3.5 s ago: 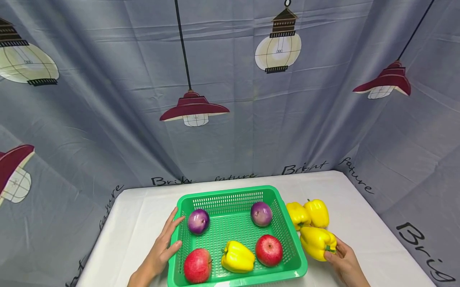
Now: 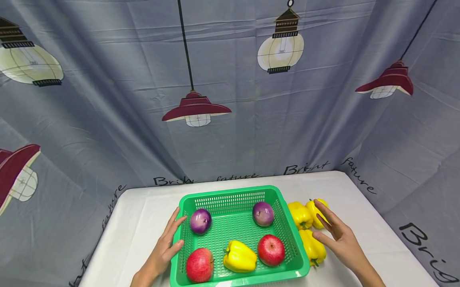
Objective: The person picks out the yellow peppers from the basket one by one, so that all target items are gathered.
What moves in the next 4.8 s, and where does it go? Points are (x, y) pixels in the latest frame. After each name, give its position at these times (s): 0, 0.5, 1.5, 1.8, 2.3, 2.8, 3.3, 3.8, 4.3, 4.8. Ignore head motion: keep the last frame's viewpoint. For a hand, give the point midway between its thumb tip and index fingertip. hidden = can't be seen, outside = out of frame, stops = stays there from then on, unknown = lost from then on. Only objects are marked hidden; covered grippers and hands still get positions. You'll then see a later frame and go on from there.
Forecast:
yellow bell pepper: (240, 257) (240, 257) (240, 257) (240, 257) (240, 257) (240, 257) (240, 257) (240, 257) (236, 257) (232, 250)
right hand: (320, 217) (299, 217) (266, 214) (257, 212) (249, 213) (241, 242) (242, 257) (243, 266) (242, 265) (236, 254)

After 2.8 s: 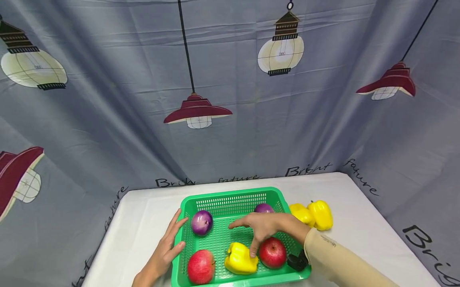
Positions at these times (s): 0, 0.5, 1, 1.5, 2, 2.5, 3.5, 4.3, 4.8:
yellow bell pepper: (241, 259) (241, 259) (241, 259) (237, 259) (233, 252) (234, 246) (236, 234) (255, 236) (279, 238)
right hand: (242, 244) (243, 259) (244, 268) (244, 267) (237, 256) (238, 249) (238, 239) (258, 236) (283, 235)

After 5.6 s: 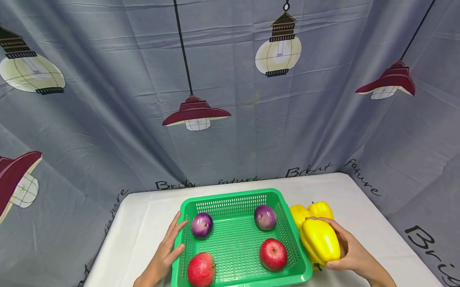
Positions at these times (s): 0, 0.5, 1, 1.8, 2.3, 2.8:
yellow bell pepper: (320, 241) (341, 242) (341, 246) (341, 249) stops
right hand: (323, 240) (346, 242) (346, 244) (346, 249) (350, 255) (348, 256)

